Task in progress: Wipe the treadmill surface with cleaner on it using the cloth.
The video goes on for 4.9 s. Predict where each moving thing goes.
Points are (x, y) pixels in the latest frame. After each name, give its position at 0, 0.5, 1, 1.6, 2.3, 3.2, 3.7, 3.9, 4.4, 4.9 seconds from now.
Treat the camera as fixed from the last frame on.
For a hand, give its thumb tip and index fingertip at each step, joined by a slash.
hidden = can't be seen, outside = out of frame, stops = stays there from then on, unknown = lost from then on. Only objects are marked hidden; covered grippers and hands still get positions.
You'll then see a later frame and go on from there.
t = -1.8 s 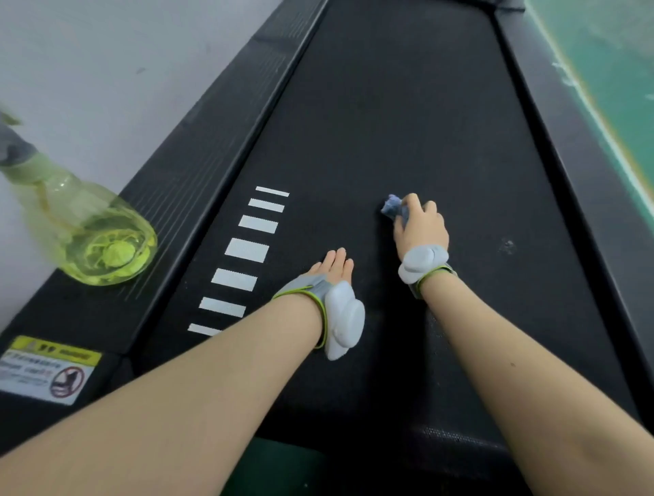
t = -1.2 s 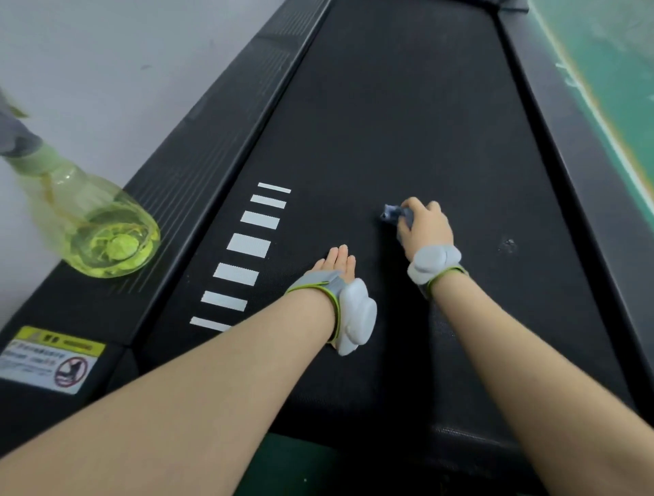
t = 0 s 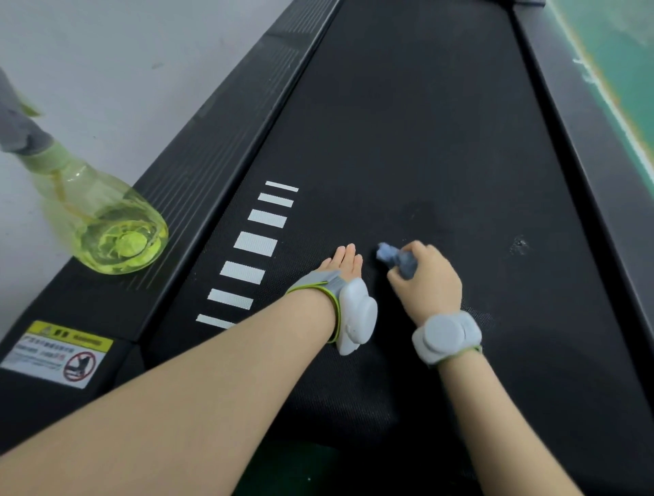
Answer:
blue cloth: (396, 259) (407, 202) (425, 230) (440, 269) (460, 275) (486, 233) (501, 284) (512, 235) (525, 287) (545, 282)
left hand: (349, 275)/(352, 246) (351, 280)/(354, 247) (351, 279)/(351, 246) (351, 277)/(352, 245) (351, 274)/(353, 243) (433, 295)/(458, 258) (432, 306)/(454, 273) (439, 299)/(451, 273) stops
right hand: (396, 265)/(403, 256) (416, 206)/(419, 199) (435, 234)/(440, 226) (447, 282)/(455, 276) (467, 284)/(472, 275) (499, 236)/(503, 230) (505, 293)/(513, 284) (526, 241)/(529, 234) (533, 290)/(537, 291) (544, 290)/(552, 289)

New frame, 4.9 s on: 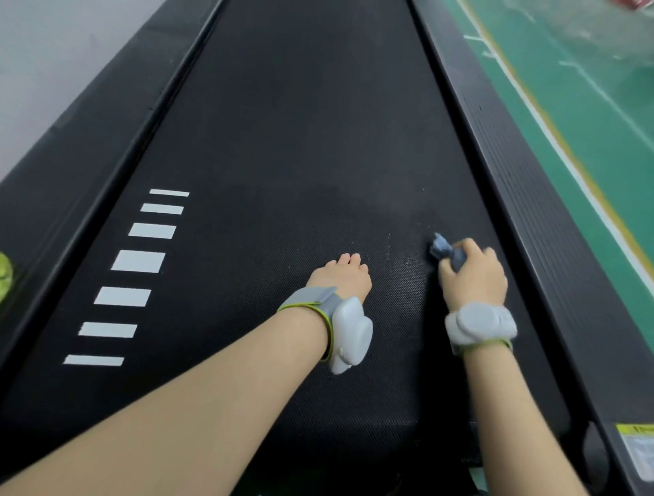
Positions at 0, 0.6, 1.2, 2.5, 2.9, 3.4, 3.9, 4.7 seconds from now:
blue cloth: (447, 251) (451, 201) (465, 218) (479, 272) (459, 204) (415, 234) (409, 249) (387, 252)
left hand: (344, 287)/(359, 260) (337, 305)/(357, 262) (333, 313)/(356, 261) (332, 316)/(357, 262) (336, 311)/(358, 263) (335, 311)/(359, 261) (341, 298)/(363, 264) (332, 297)/(340, 295)
right hand: (446, 259)/(454, 256) (459, 208)/(464, 202) (477, 223)/(486, 207) (482, 280)/(498, 278) (462, 209)/(472, 205) (425, 237)/(430, 230) (405, 249)/(412, 245) (380, 254)/(391, 248)

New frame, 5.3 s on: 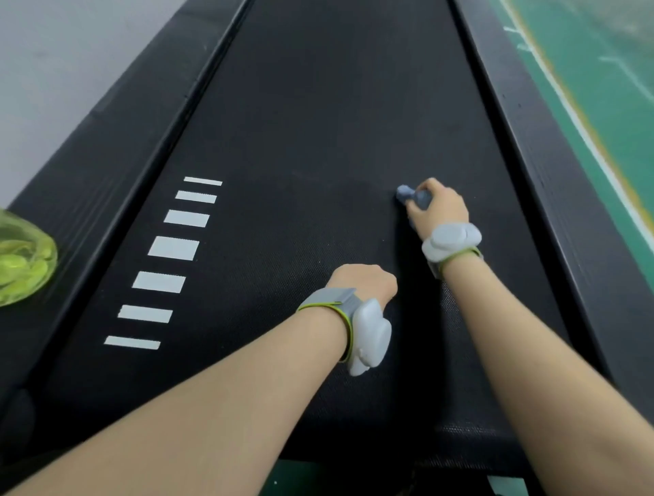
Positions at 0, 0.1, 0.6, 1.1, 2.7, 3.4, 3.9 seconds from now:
blue cloth: (413, 195) (400, 231) (385, 190) (322, 267) (226, 163) (203, 174) (302, 169)
left hand: (357, 296)/(367, 293) (353, 300)/(359, 293) (263, 262)/(261, 272) (229, 287)/(228, 285) (159, 261)/(148, 267) (162, 256)/(165, 272) (154, 261)/(156, 266)
right hand: (409, 197)/(419, 199) (394, 233)/(401, 229) (390, 188)/(399, 186) (324, 279)/(329, 267) (229, 163)/(238, 161) (214, 180)/(218, 168) (304, 182)/(310, 178)

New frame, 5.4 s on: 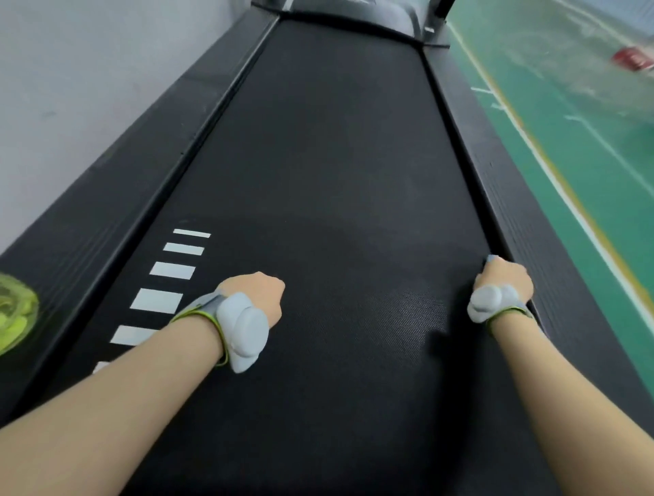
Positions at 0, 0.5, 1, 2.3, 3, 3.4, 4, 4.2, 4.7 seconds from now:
blue cloth: (490, 260) (293, 213) (118, 224) (477, 260) (163, 210) (151, 248) (457, 241) (472, 239) (474, 255)
left hand: (263, 295)/(267, 303) (194, 284)/(185, 296) (125, 299)/(126, 314) (263, 290)/(271, 305) (169, 295)/(157, 305) unknown
right hand: (491, 277)/(494, 278) (313, 224)/(313, 225) (153, 234)/(156, 230) (480, 275)/(479, 275) (197, 218)/(194, 211) (194, 252)/(176, 246) (467, 258)/(478, 245) (466, 228)/(499, 209) (392, 298)/(406, 270)

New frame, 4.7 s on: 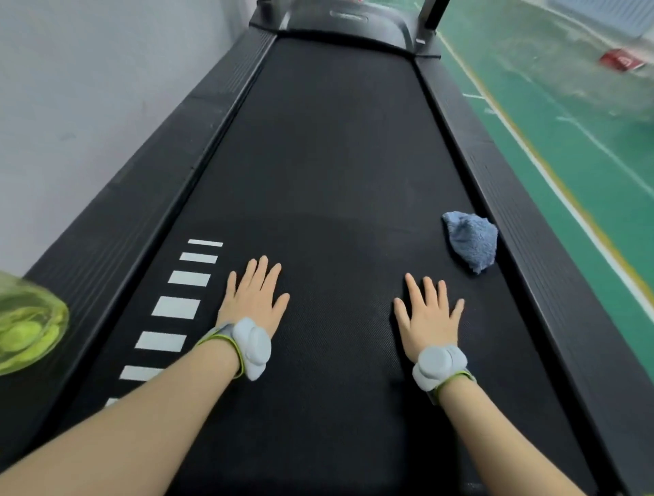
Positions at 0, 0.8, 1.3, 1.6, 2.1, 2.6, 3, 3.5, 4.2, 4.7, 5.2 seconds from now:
blue cloth: (472, 239) (472, 239) (472, 239) (472, 239) (472, 239) (472, 239) (472, 239) (472, 239) (541, 393) (520, 363) (282, 313)
black treadmill belt: (335, 215) (332, 215) (331, 221) (332, 225) (324, 231) (330, 228) (328, 236) (328, 243) (329, 232) stops
left hand: (282, 287)/(275, 256) (277, 312)/(265, 297) (274, 331)/(262, 310) (270, 353)/(257, 327) (258, 412)/(243, 376) (255, 484)/(232, 438) outside/(223, 491) outside outside (168, 381)/(187, 384) (89, 360)/(119, 363)
right hand: (399, 297)/(411, 270) (399, 308)/(411, 278) (404, 327)/(416, 295) (407, 349)/(420, 313) (414, 405)/(430, 362) outside/(439, 428) outside outside (523, 481)/(511, 416) (512, 391)/(550, 369) (257, 342)/(273, 326)

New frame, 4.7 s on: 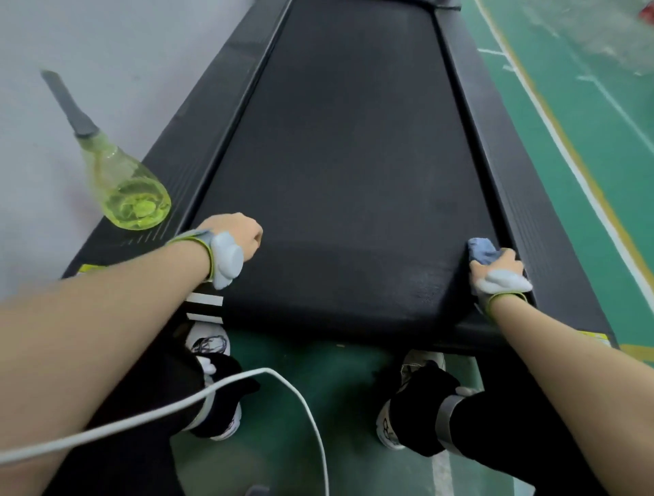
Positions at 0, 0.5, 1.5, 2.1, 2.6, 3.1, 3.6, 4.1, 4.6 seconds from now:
blue cloth: (483, 253) (305, 216) (350, 229) (183, 259) (213, 206) (188, 255) (188, 247) (307, 224) (281, 226)
left hand: (246, 233)/(254, 243) (195, 221)/(208, 230) (183, 219)/(205, 226) (172, 212)/(195, 216) (174, 206)/(195, 209) (174, 202)/(198, 209) (175, 198)/(197, 204) (182, 199)/(203, 205) (207, 196)/(230, 203)
right hand: (473, 265)/(503, 254) (297, 225)/(307, 219) (351, 237)/(365, 234) (180, 265)/(189, 246) (212, 206)/(215, 195) (196, 275)/(192, 267) (171, 260)/(182, 248) (306, 233)/(311, 232) (289, 229)/(296, 228)

